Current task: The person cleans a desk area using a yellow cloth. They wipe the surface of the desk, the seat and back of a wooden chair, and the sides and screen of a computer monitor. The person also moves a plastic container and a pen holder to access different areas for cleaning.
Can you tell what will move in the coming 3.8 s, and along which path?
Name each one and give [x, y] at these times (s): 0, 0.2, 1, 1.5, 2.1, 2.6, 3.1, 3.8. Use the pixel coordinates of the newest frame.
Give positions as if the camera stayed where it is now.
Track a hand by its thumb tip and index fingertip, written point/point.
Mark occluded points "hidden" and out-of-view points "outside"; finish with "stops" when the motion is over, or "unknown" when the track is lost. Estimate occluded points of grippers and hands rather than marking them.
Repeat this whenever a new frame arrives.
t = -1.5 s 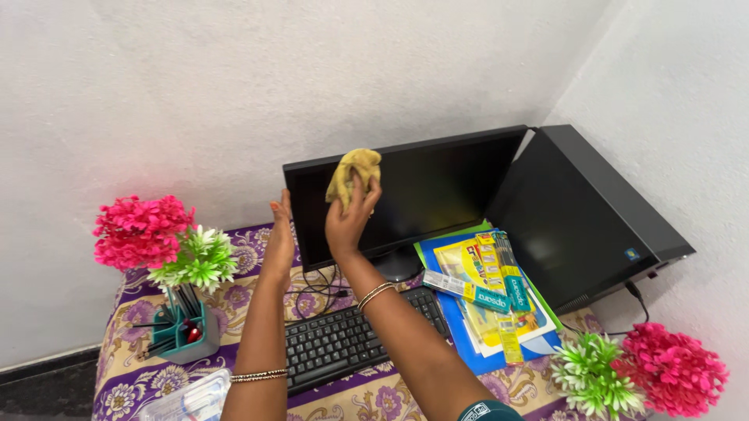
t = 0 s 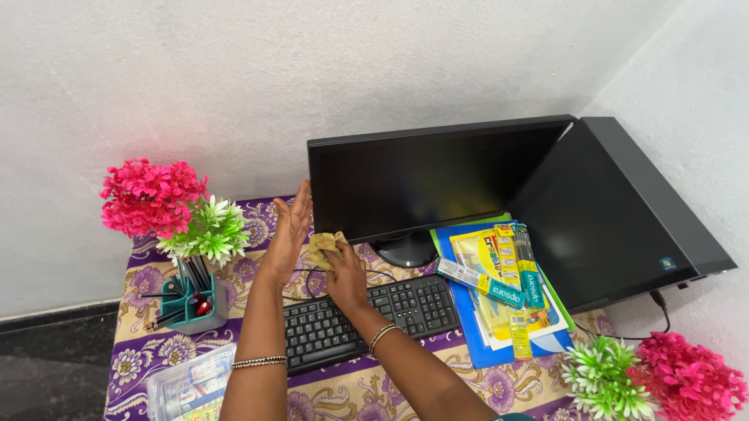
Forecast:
yellow cloth: [324, 247] [325, 255] [402, 235] [330, 252] [324, 192] [426, 267] [492, 242] [487, 251]
left hand: [275, 201]/[305, 182] [275, 203]/[301, 183] [304, 243]/[307, 234] [302, 239]/[308, 233] [283, 246]/[295, 232] [296, 249]/[306, 249] [297, 248]/[308, 249] [283, 237]/[299, 243]
right hand: [332, 272]/[326, 250] [333, 277]/[327, 256] [396, 244]/[419, 228] [328, 267]/[345, 245] [336, 221]/[334, 189] [451, 246]/[437, 248] [505, 217]/[512, 207] [500, 228]/[509, 213]

